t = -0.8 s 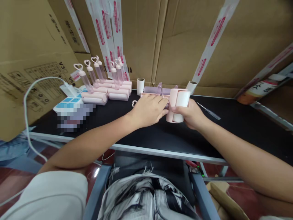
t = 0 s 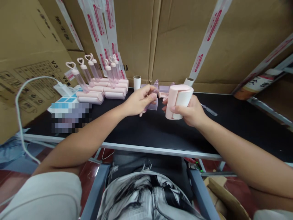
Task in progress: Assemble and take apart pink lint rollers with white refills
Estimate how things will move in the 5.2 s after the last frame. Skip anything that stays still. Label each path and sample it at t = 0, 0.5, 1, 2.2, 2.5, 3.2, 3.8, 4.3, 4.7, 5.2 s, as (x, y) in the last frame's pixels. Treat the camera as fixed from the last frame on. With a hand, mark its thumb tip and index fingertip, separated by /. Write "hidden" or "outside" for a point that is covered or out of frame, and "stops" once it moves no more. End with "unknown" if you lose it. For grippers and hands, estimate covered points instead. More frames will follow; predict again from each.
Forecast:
pink lint roller frame: (172, 101) (178, 107) (166, 120) (167, 116) (166, 115) (165, 115) (160, 113) stops
clear pink roller handle: hidden (154, 94) hidden (153, 107) (150, 107) (143, 106) (148, 115) (141, 108) (135, 102) (129, 96)
pink heart-shaped handle cap: hidden hidden hidden (163, 109) (165, 111) (166, 108) (159, 116) stops
white refill roll: (183, 102) (187, 106) (175, 117) hidden hidden hidden hidden hidden hidden hidden
left hand: (159, 95)/(157, 96) (151, 82)/(145, 82) (156, 116)/(155, 112) (156, 112)/(155, 108) (163, 112)/(159, 109) (154, 93)/(148, 92) (146, 120)/(146, 115) (128, 108)/(129, 108) (124, 101)/(129, 100) (131, 93)/(129, 84)
right hand: (168, 111)/(166, 101) (180, 112)/(166, 105) (170, 128)/(161, 121) (164, 114)/(163, 107) (161, 112)/(167, 118) (163, 107)/(168, 109) (159, 115)/(161, 119) (158, 117)/(158, 119) stops

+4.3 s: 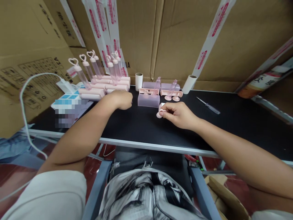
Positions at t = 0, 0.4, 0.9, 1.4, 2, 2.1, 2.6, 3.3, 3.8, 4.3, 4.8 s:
pink lint roller frame: (161, 110) (161, 109) (161, 110) (165, 112) (165, 113) (165, 112) (167, 110) (168, 108) (166, 108) (168, 116) (169, 114)
clear pink roller handle: (142, 104) (137, 99) (131, 92) (154, 106) (156, 108) (156, 108) (159, 105) stops
pink heart-shaped handle cap: (159, 114) (159, 114) (160, 115) (164, 106) (168, 104) (168, 104) (159, 118) (149, 120) hidden hidden hidden
white refill roll: hidden hidden hidden hidden hidden hidden (166, 106) (175, 106) (181, 110) (181, 116) (180, 115)
left hand: (130, 105)/(131, 105) (125, 98)/(130, 97) (133, 90)/(131, 81) (160, 104)/(156, 96) (165, 107)/(161, 95) (165, 107)/(162, 96) (163, 119)/(155, 117) (152, 116)/(148, 115) (176, 121)/(171, 108) (171, 128)/(165, 114) (173, 128)/(164, 111)
right hand: (160, 114)/(160, 116) (159, 114)/(160, 117) (160, 114)/(160, 117) (164, 108)/(168, 112) (166, 105)/(173, 111) (166, 105)/(173, 111) (156, 121)/(163, 121) (173, 115)/(169, 105) (169, 125)/(172, 116) (175, 131)/(173, 122) (177, 131)/(172, 121)

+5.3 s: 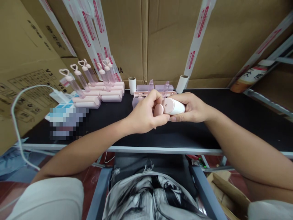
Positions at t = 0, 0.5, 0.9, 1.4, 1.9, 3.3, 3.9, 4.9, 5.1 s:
pink lint roller frame: (158, 110) (174, 123) (150, 87) (148, 101) (146, 110) (146, 106) stops
clear pink roller handle: (150, 109) (150, 109) (150, 109) (150, 109) (150, 109) (150, 110) (156, 111) (157, 112) (157, 108)
pink heart-shaped handle cap: hidden hidden (145, 122) (145, 122) (145, 122) (144, 119) (150, 119) stops
white refill roll: (174, 106) (190, 84) (190, 85) (173, 96) (166, 103) (166, 104) (169, 102) (170, 104) (171, 101)
round pink end plug: (168, 105) (192, 69) (193, 68) hidden hidden (162, 91) (165, 91) (148, 93) (141, 111)
left hand: (169, 119)/(157, 107) (164, 134)/(164, 128) (140, 92)/(134, 87) (139, 104)/(134, 104) (138, 111)/(140, 111) (148, 123)/(145, 120) (159, 104)/(156, 91) (152, 103)/(147, 94) (142, 112)/(140, 108)
right hand: (171, 122)/(167, 111) (179, 87)/(183, 85) (182, 87)/(180, 84) (166, 95)/(163, 95) (157, 102)/(157, 101) (164, 107)/(152, 102) (165, 108)/(154, 98) (164, 109)/(157, 103) (166, 106)/(158, 99)

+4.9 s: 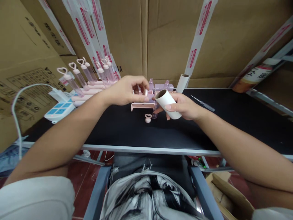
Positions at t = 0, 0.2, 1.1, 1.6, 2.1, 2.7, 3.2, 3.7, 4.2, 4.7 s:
clear pink roller handle: (155, 112) (155, 108) (151, 105) (150, 103) stops
pink heart-shaped handle cap: (148, 119) (148, 119) (148, 119) (148, 119) (148, 119) (148, 119) (148, 119) (148, 119) (148, 119) (142, 112)
white refill roll: (168, 105) (170, 101) (158, 102) (159, 101) (166, 94) (182, 85) (185, 82) (183, 84) (174, 90) (175, 89)
round pink end plug: (146, 93) (139, 111) (149, 112) stops
round pink end plug: hidden hidden hidden hidden hidden hidden (161, 97) (140, 110) (142, 110) hidden
left hand: (150, 103)/(146, 94) (141, 112)/(138, 107) (137, 109)/(140, 111) (142, 113)/(146, 115) unknown
right hand: (162, 110)/(155, 102) (164, 106)/(156, 99) (152, 108)/(150, 102) (152, 106)/(151, 100) (158, 97)/(156, 92) (190, 73)/(175, 84) (195, 67)/(179, 79) (190, 70)/(175, 82) (173, 80)/(168, 85) (173, 79)/(169, 85)

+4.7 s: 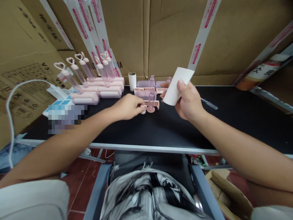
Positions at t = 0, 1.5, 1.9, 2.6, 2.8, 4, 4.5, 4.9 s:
white refill roll: (178, 86) (167, 93) (165, 93) (150, 105) (126, 85) (125, 95) stops
pink lint roller with refill: (85, 97) (85, 97) (85, 97) (85, 97) (85, 97) (85, 97) (82, 99) (77, 94)
translucent purple roller cover: (85, 101) (85, 101) (85, 101) (85, 101) (85, 101) (85, 101) (83, 104) (80, 97)
pink heart-shaped handle cap: (61, 68) (61, 68) (61, 68) (61, 68) (61, 68) (61, 68) (61, 70) (41, 50)
left hand: (146, 109)/(144, 113) (134, 92)/(133, 92) (135, 95)/(134, 92) (157, 109)/(152, 90) (134, 81)/(128, 71) (98, 62)/(96, 67) (89, 79)/(76, 80) (70, 69)/(63, 70)
right hand: (177, 75)/(171, 82) (165, 82)/(161, 90) (163, 84)/(160, 91) (146, 116)/(148, 97) (154, 102)/(155, 88) (159, 115)/(165, 116) (157, 115)/(166, 115) (156, 119)/(166, 119)

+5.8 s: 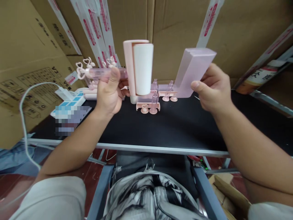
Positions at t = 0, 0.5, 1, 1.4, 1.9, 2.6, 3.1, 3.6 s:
pink lint roller with refill: (138, 68) (134, 73) (150, 91) (159, 113) (179, 105) (189, 97) (176, 106) (162, 116)
translucent purple roller cover: (193, 72) (172, 100) (171, 100) (170, 100) stops
pink heart-shaped handle cap: (82, 73) (91, 76) (102, 74) (127, 82) (141, 99) (131, 113) (131, 115) hidden
left hand: (115, 66)/(127, 74) (107, 63)/(123, 75) (134, 81)/(138, 89) (156, 106)/(151, 101) (144, 104)/(145, 97) (134, 117)/(131, 112) (137, 110)/(132, 104) (169, 126)/(162, 118)
right hand: (187, 87)/(188, 73) (173, 104)/(170, 96) (171, 98)/(170, 87) (163, 114)/(162, 98) (174, 95)/(173, 91) (184, 88)/(185, 82) (168, 103)/(171, 90) (152, 130)/(157, 100)

